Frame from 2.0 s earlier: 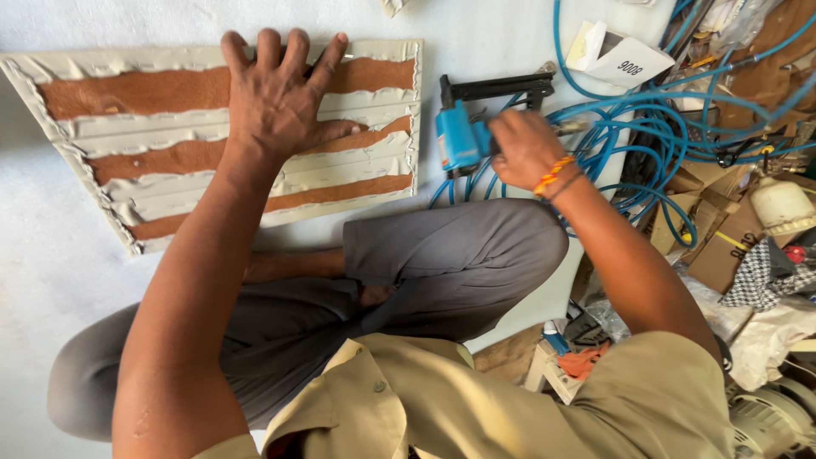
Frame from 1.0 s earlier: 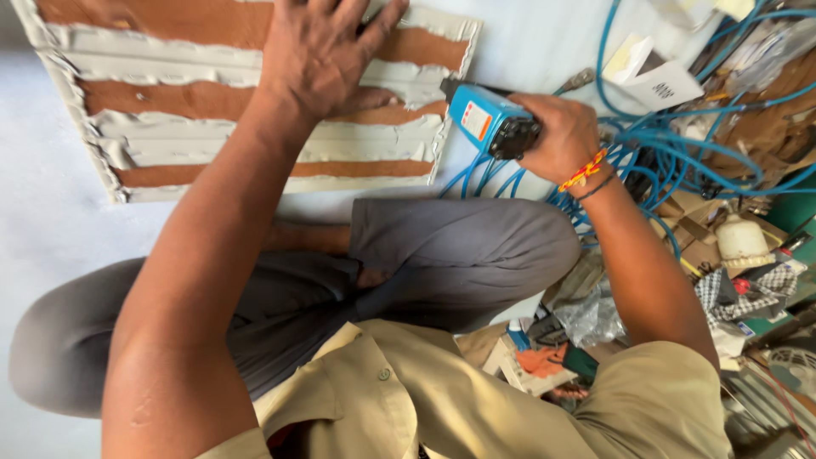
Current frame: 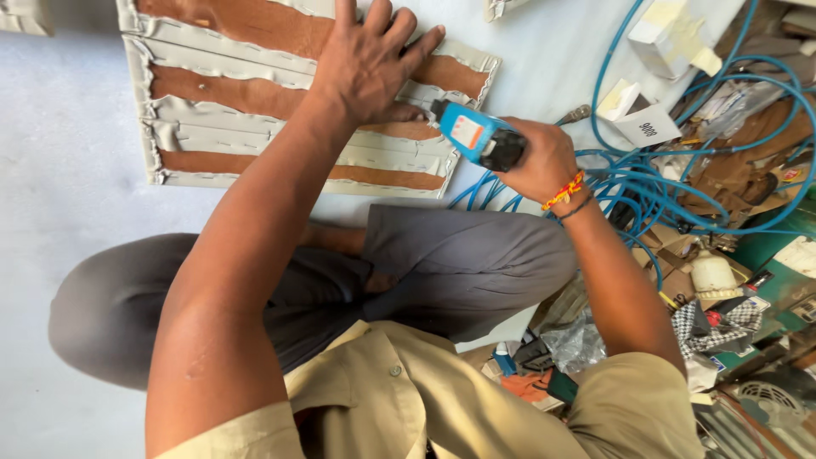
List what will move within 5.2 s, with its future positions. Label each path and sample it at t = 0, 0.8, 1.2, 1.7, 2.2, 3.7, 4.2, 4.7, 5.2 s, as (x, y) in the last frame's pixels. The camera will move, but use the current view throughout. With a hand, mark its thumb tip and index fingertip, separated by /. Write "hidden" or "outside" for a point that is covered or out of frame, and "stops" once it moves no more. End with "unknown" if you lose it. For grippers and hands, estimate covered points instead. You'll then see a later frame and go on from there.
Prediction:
blue pneumatic staple gun: (476, 134) (417, 118) (331, 87) (334, 89) (313, 81) (311, 119) (312, 113) (301, 71) (319, 61)
beige and brown striped upholstered panel: (306, 102) (300, 89) (264, 89) (242, 89) (249, 90) (225, 78) (237, 89) (247, 91) (258, 89)
left hand: (417, 119)/(439, 23) outside outside outside outside outside outside outside outside
right hand: (491, 160)/(495, 128) (420, 157)/(430, 134) (345, 129)/(349, 98) (348, 131)/(349, 88) (331, 123)/(333, 90) (327, 152)/(313, 89) (334, 150)/(317, 85) (313, 116)/(313, 83) (327, 107)/(334, 78)

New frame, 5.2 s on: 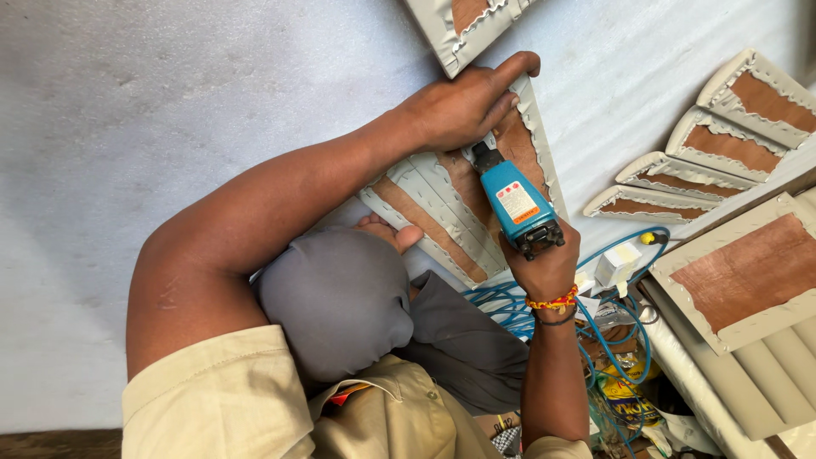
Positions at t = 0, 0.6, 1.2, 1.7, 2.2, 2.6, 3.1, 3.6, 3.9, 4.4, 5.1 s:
blue pneumatic staple gun: (516, 203) (517, 217) (509, 196) (536, 258) (518, 255) (515, 252) (517, 251) (529, 252) (510, 237) (507, 227) (529, 267)
beige and brown striped upholstered panel: (465, 187) (474, 195) (465, 191) (485, 207) (491, 215) (493, 208) (492, 207) (490, 207) (480, 199) (478, 196) (480, 205)
left hand: (515, 97)/(534, 69) (515, 87)/(538, 68) (518, 84)/(541, 72) (517, 90)/(542, 62) (476, 198)/(560, 134) (464, 205)/(544, 134) (463, 204)/(544, 135) (517, 169)/(535, 125) (525, 142)/(515, 112) (530, 138)/(502, 110) (522, 138)/(502, 110)
right hand: (499, 230)/(518, 218) (497, 241)/(516, 227) (491, 222)/(513, 205) (514, 280)/(533, 263) (509, 280)/(533, 256) (514, 278)/(536, 246) (515, 277)/(535, 247) (516, 274)/(537, 254) (506, 267)/(531, 235) (507, 259)/(529, 225) (520, 292)/(540, 268)

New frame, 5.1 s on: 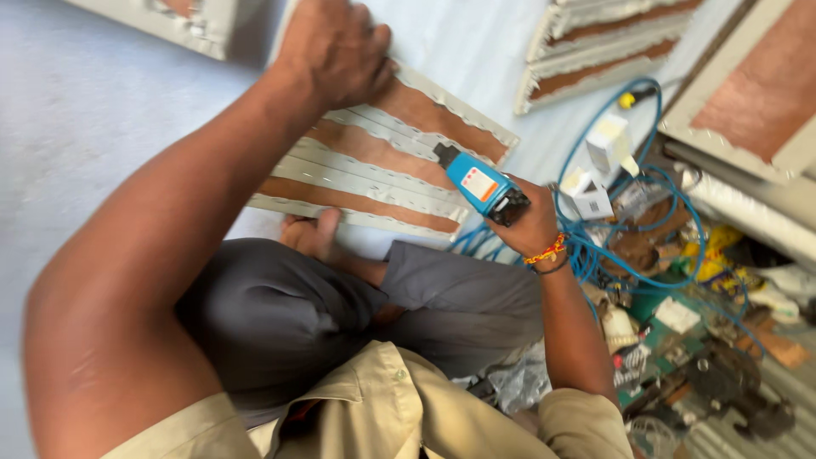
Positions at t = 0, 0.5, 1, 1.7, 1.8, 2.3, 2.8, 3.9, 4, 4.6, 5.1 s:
blue pneumatic staple gun: (482, 185) (490, 203) (520, 182) (502, 184) (509, 187) (522, 198) stops
beige and brown striped upholstered panel: (370, 148) (376, 151) (386, 152) (406, 164) stops
beige upholstered wooden slat: (602, 70) (602, 70) (602, 70) (593, 89) (590, 95) (742, 170) (706, 182) (463, 76) stops
left hand: (394, 60)/(363, 44) (454, 118)/(425, 90) (437, 110)/(396, 93) (489, 100)/(518, 40) (457, 95)/(494, 32) (666, 127)/(727, 146) (523, 108)/(634, 54) (421, 109)/(438, 16) (432, 123)/(456, 32) (441, 112)/(444, 29) (456, 111)/(438, 39)
right hand: (483, 214)/(492, 181) (491, 227)/(503, 196) (513, 211)/(533, 192) (507, 208)/(519, 196) (523, 197)/(534, 188) (580, 156)/(672, 128) (680, 179)/(693, 161) (493, 135)/(502, 121) (489, 136)/(496, 122) (489, 137)/(490, 126) (483, 142)/(489, 131)

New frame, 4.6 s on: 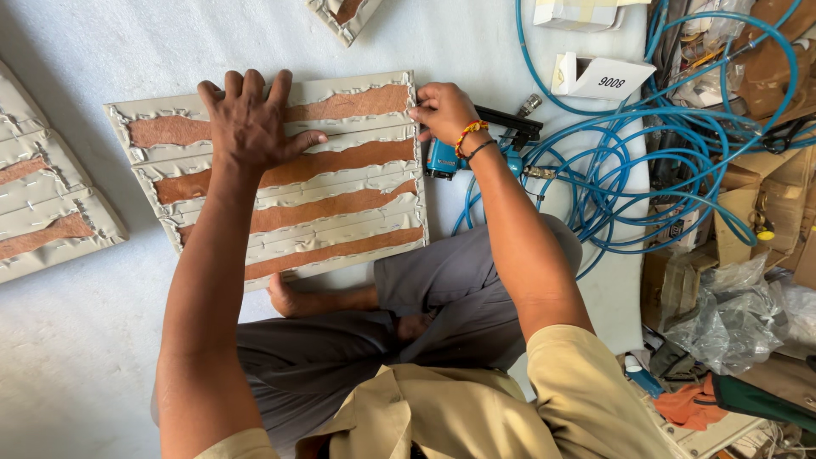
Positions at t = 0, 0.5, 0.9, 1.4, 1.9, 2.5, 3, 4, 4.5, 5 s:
blue pneumatic staple gun: (444, 156) (444, 156) (444, 156) (444, 156) (444, 156) (444, 156) (444, 156) (444, 156) (454, 138) (451, 142)
beige upholstered wooden slat: (270, 116) (272, 116) (271, 116) (270, 117) (270, 117) (272, 119) (303, 107) (278, 114) (268, 115) (266, 115)
left hand: (327, 138)/(274, 81) (338, 127)/(278, 91) (370, 129)/(306, 99) (367, 130)/(306, 98) (368, 129)/(304, 103) (371, 128)/(313, 79) (377, 117)/(321, 78) (377, 124)/(318, 89) (373, 125)/(316, 97) (375, 128)/(317, 99)
right hand: (412, 112)/(413, 99) (413, 119)/(416, 104) (412, 119)/(415, 107) (415, 121)/(415, 105) (422, 122)/(423, 109) (427, 111)/(423, 105) (428, 109)/(431, 99) (428, 112)/(426, 90) (469, 135)/(478, 124) (428, 128)/(426, 121)

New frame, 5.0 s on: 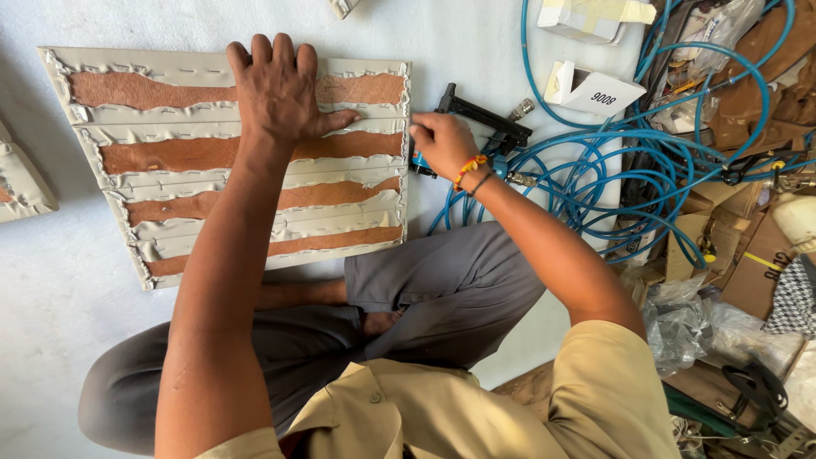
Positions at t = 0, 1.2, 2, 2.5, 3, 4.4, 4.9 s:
blue pneumatic staple gun: (433, 143) (436, 141) (451, 139) (450, 139) (421, 143) (417, 144) (429, 134)
beige and brown striped upholstered panel: (261, 198) (261, 198) (261, 198) (261, 198) (261, 198) (249, 202) (218, 201)
beige upholstered wooden slat: (235, 89) (232, 90) hidden hidden (254, 93) (253, 83) (244, 80)
right hand: (412, 126)/(411, 117) (442, 139)/(454, 135) (469, 155)/(460, 122) (464, 151)/(459, 125) (439, 158)/(430, 129) (426, 169)/(428, 150) (434, 161)/(444, 147)

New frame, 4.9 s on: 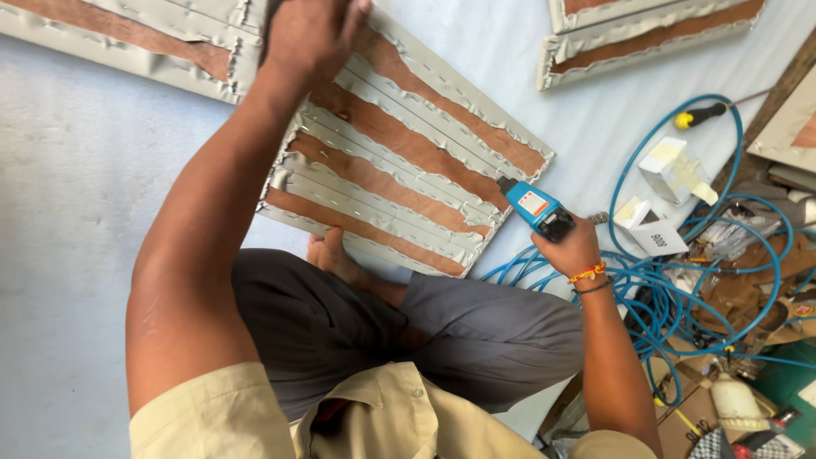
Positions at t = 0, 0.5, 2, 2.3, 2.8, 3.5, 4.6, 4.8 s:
blue pneumatic staple gun: (538, 209) (543, 207) (405, 101) (411, 100) (479, 199) (485, 220) (452, 143) (452, 143)
beige upholstered wooden slat: (446, 102) (440, 91) (429, 82) (427, 79) (446, 101) (451, 105) (445, 96) (445, 97)
left hand: (367, 5)/(355, 4) (360, 23)/outside (357, 19)/outside (359, 19)/outside (352, 19)/outside (336, 32)/(316, 50) (420, 90)/(418, 37) (419, 88)/(417, 35)
right hand: (535, 232)/(546, 225) (536, 230)/(545, 227) (415, 139)/(426, 114) (422, 134)/(433, 112) (478, 228)/(491, 208) (488, 244)/(497, 226) (450, 173)/(459, 123) (446, 172)/(459, 120)

